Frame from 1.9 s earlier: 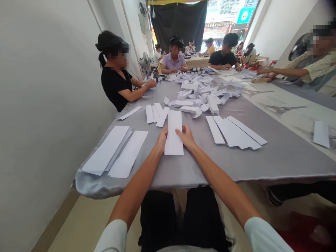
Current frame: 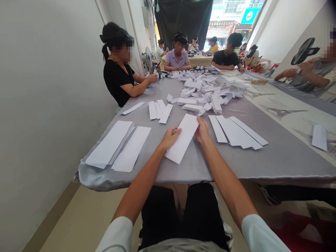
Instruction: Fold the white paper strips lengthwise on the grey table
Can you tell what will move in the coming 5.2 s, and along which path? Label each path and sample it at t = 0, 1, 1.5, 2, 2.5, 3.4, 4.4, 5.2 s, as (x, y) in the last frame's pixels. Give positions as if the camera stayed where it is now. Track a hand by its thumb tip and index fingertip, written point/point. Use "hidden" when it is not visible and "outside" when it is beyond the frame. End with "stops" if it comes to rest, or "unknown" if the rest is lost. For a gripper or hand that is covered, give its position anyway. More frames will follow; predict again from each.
white paper strip: (183, 138) (173, 127) (182, 119) (179, 118) (185, 125) (182, 139) (178, 139) (180, 131)
left hand: (183, 128)/(183, 132) (169, 122)/(165, 124) (176, 124)/(175, 125) (176, 125)/(175, 125) (184, 132)/(181, 132) (185, 138)/(181, 140) (176, 143)/(178, 142) (175, 134)/(176, 136)
right hand: (197, 117)/(197, 118) (172, 141)/(170, 137) (173, 133)/(173, 131) (176, 128)/(180, 124) (181, 125)/(182, 125) (181, 124)/(183, 129) (192, 118)/(191, 124) (191, 120)/(193, 125)

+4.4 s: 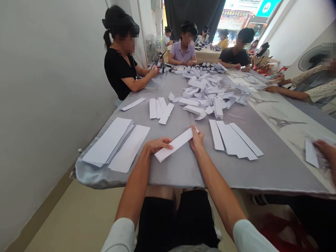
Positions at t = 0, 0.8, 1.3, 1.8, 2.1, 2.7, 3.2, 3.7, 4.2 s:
white paper strip: (176, 143) (179, 136) (180, 133) (189, 130) (191, 127) (185, 133) (191, 127) (193, 127) (182, 135)
left hand: (174, 149)/(176, 148) (174, 140)/(174, 141) (176, 139)/(175, 141) (175, 137)/(175, 140) (176, 137)/(174, 140) (176, 136)/(174, 139) (176, 137)/(175, 139) (174, 133)/(173, 134) (169, 131)/(170, 130)
right hand: (192, 124)/(191, 128) (191, 126)/(192, 130) (177, 132)/(179, 136) (199, 121)/(197, 127) (181, 127)/(181, 135) (198, 119)/(198, 120) (185, 126)/(185, 133) (196, 123)/(194, 132) (182, 130)/(183, 132)

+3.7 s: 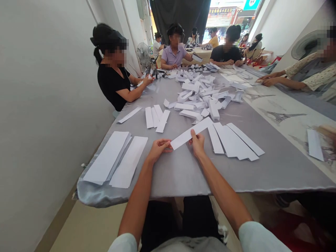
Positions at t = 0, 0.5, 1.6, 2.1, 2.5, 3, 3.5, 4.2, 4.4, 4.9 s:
white paper strip: (191, 134) (180, 143) (172, 157) (172, 159) (171, 161) (166, 157) (162, 148) (158, 144) (158, 143) (161, 145)
left hand: (172, 142)/(172, 142) (167, 140)/(167, 138) (172, 140)/(170, 135) (170, 141)/(169, 134) (167, 142)/(167, 142) (161, 134)/(160, 137) (160, 136)/(158, 137) (151, 136)/(150, 140) (152, 136)/(151, 139) (156, 135)/(154, 135)
right hand: (192, 129)/(192, 138) (180, 138)/(181, 140) (170, 144)/(169, 142) (171, 145)/(172, 141) (171, 148)/(172, 143) (167, 150)/(171, 153) (169, 147)/(168, 148) (175, 146)/(172, 143) (174, 144)/(175, 145) (178, 140)/(173, 140)

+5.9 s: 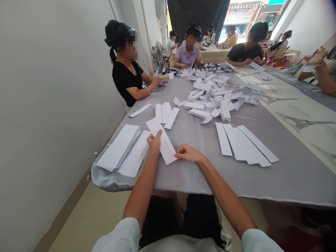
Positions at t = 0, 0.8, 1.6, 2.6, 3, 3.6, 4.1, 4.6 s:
white paper strip: (163, 141) (166, 143) (194, 127) (185, 139) (180, 137) (180, 146) (178, 148) (178, 150)
left hand: (163, 129)/(160, 131) (167, 131)/(165, 132) (179, 143)/(178, 138) (166, 135)/(165, 133) (157, 128)/(159, 128) (173, 139)/(171, 135) (176, 141)/(173, 135) (177, 141)/(176, 140)
right hand: (174, 157)/(178, 159) (172, 160)/(179, 162) (196, 131)/(198, 135) (201, 139)/(199, 137) (198, 139)/(196, 135) (188, 137)/(185, 146) (177, 142)/(177, 148) (176, 143)/(180, 150)

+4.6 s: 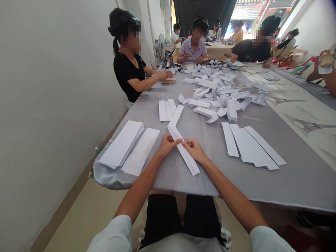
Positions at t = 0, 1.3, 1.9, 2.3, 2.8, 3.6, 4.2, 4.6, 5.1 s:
white paper strip: (183, 149) (175, 146) (184, 161) (186, 155) (190, 152) (190, 152) (188, 148) (187, 144) (195, 147)
left hand: (183, 140)/(181, 138) (176, 136)/(173, 137) (173, 133)/(171, 138) (184, 159)/(178, 149) (183, 170)/(187, 161) (186, 173)/(187, 167) (185, 170)/(185, 170) (186, 171)/(181, 160) (187, 173)/(184, 173)
right hand: (182, 142)/(185, 149) (179, 151)/(186, 155) (194, 175)/(196, 182) (191, 174)/(190, 173) (191, 165)/(196, 162) (190, 172)/(189, 168) (191, 169)/(190, 169) (190, 170)/(196, 161) (189, 172)/(191, 177)

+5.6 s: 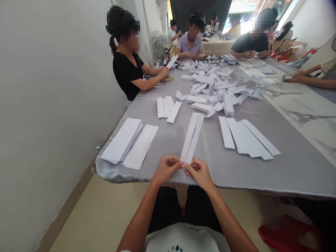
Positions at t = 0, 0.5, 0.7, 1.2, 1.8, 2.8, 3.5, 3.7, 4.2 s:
white paper strip: (192, 139) (199, 142) (200, 141) (196, 141) (196, 146) (193, 180) (194, 188) (193, 186) (184, 186)
left hand: (184, 163)/(182, 164) (183, 161)/(183, 163) (183, 161)/(184, 162) (185, 167)/(183, 166) (186, 169)/(181, 169) (188, 139)/(184, 148) (188, 144)/(184, 159) (185, 144)/(183, 159) (184, 144)/(182, 154)
right hand: (184, 164)/(187, 169) (184, 163)/(182, 163) (184, 162)/(182, 162) (186, 160)/(183, 161) (204, 126)/(203, 128) (198, 138)/(195, 152) (206, 144)/(204, 162) (205, 143)/(203, 162) (194, 146)/(195, 161)

